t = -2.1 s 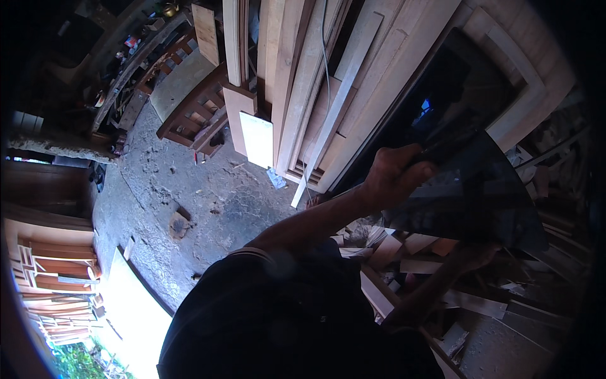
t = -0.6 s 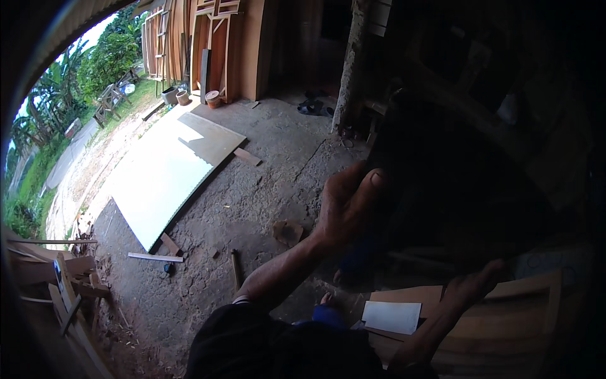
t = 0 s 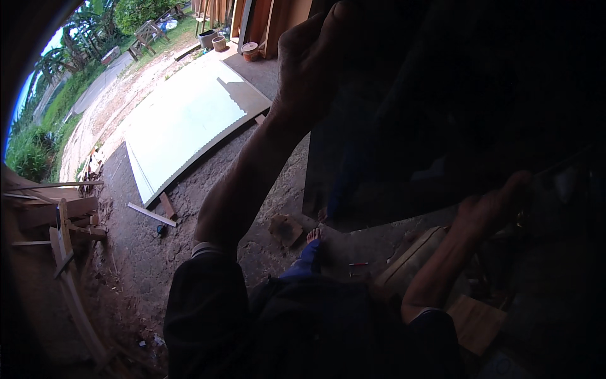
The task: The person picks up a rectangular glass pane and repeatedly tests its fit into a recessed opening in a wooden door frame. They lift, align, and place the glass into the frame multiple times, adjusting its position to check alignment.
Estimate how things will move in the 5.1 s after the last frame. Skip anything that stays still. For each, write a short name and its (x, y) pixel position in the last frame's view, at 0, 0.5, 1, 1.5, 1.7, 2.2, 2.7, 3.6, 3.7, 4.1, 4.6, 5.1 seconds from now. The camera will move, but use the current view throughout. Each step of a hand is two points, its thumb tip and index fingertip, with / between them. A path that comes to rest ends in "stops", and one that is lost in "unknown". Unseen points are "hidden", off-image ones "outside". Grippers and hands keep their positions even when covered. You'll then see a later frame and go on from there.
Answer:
dark tinted glass pane: (431, 118) (410, 23) outside outside outside outside outside outside outside outside outside outside
left hand: (347, 18)/(368, 36) outside outside outside outside outside outside outside outside outside outside outside
right hand: (522, 174)/(514, 166) (474, 56)/(478, 68) outside/(417, 10) outside outside outside outside outside outside outside outside outside

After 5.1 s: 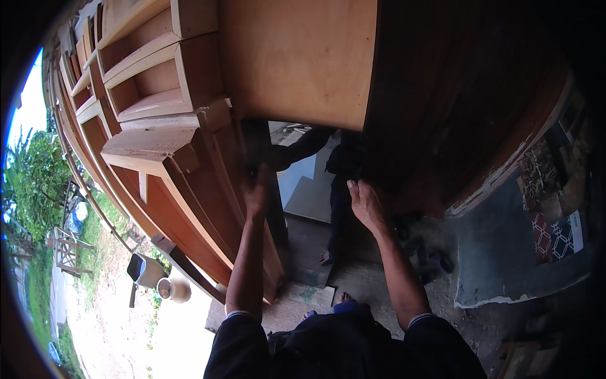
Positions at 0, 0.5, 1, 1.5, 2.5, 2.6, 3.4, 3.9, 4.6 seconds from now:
dark tinted glass pane: (305, 189) (316, 190) (314, 199) (318, 192) (320, 175) (320, 173) (315, 183) (327, 187) (318, 194)
left hand: (265, 166)/(252, 155) (286, 184)/(261, 171) (278, 227)/(271, 227) (315, 255)/(321, 253) (329, 254)/(331, 251) (329, 255)/(331, 253) (328, 279)/(335, 276) outside outside
right hand: (352, 182)/(358, 193) (356, 176)/(367, 188) (355, 180)/(366, 188) (358, 182)/(369, 188) (356, 169)/(372, 182) (354, 171)/(369, 184) (354, 177)/(364, 186) (342, 192)/(351, 186) (345, 212)/(333, 197)

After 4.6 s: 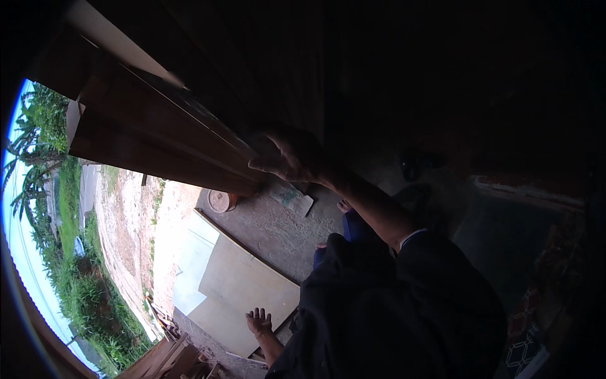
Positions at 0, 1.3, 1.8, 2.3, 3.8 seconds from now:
left hand: (244, 314)/(250, 312) (387, 340)/(388, 335) (395, 334)/(394, 329) outside outside
right hand: (253, 165)/(261, 132) (288, 281)/(289, 274) (288, 359)/(288, 355) (300, 358)/(299, 356) outside

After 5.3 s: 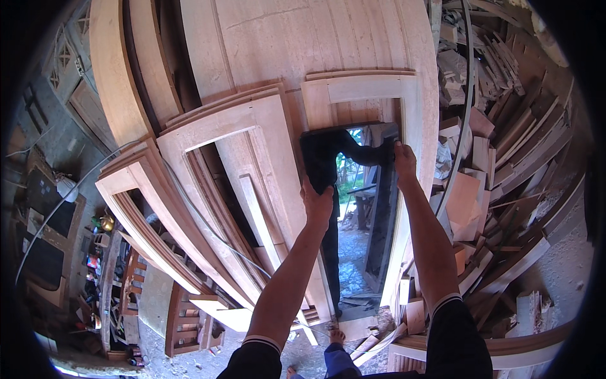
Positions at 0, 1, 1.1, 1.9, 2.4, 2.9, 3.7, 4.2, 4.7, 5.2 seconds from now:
dark tinted glass pane: (355, 208) (380, 241) (382, 251) (396, 273) (413, 255) (367, 213) (157, 321) (99, 370) outside hidden
left hand: (331, 188)/(305, 176) (329, 243)/(331, 244) (329, 257)/(331, 261) (337, 306)/(340, 302) (329, 320)/(333, 314) (231, 371)/(245, 358) unknown
right hand: (397, 143)/(393, 148) (450, 202)/(440, 211) (459, 216)/(445, 217) (460, 277)/(444, 264) (472, 272)/(456, 278) (480, 263)/(460, 244) (99, 371)/(118, 320) unknown

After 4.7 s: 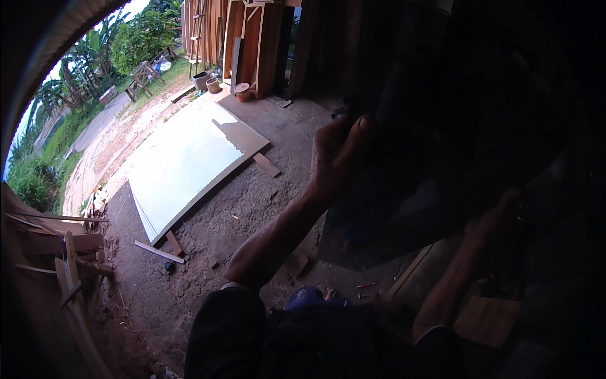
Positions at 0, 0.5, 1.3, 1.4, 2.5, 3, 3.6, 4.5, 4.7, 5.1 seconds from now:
dark tinted glass pane: (431, 161) (404, 91) (351, 41) (350, 39) (303, 37) (299, 38) stops
left hand: (365, 117)/(372, 137) (347, 47)/(353, 60) (315, 15)/(317, 20) (313, 14)/(315, 19) (281, 15)/(283, 19) (277, 19)/(281, 24) (277, 23)/(281, 27) (284, 23)/(283, 23) stops
right hand: (514, 190)/(509, 186) (451, 81)/(458, 92) (369, 24)/(371, 29) (365, 22)/(367, 28) (306, 21)/(306, 26) (299, 23)/(298, 28) (298, 25)/(297, 30) (301, 22)/(302, 26) stops

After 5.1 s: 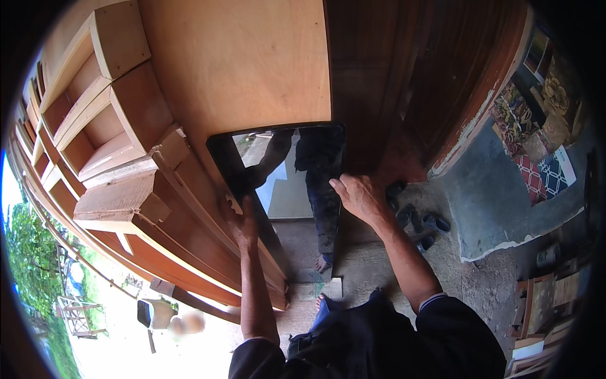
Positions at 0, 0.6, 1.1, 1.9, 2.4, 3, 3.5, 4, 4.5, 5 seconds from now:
dark tinted glass pane: (292, 194) (270, 210) hidden hidden hidden hidden hidden hidden hidden hidden
left hand: (248, 199)/(222, 192) (306, 301)/(301, 298) (391, 287)/(384, 284) (494, 285)/(490, 283) (519, 324)/(516, 321) (535, 349)/(533, 347) unknown
right hand: (334, 182)/(348, 191) (381, 297)/(383, 298) (436, 338)/(429, 342) (439, 364)/(436, 361) outside outside unknown

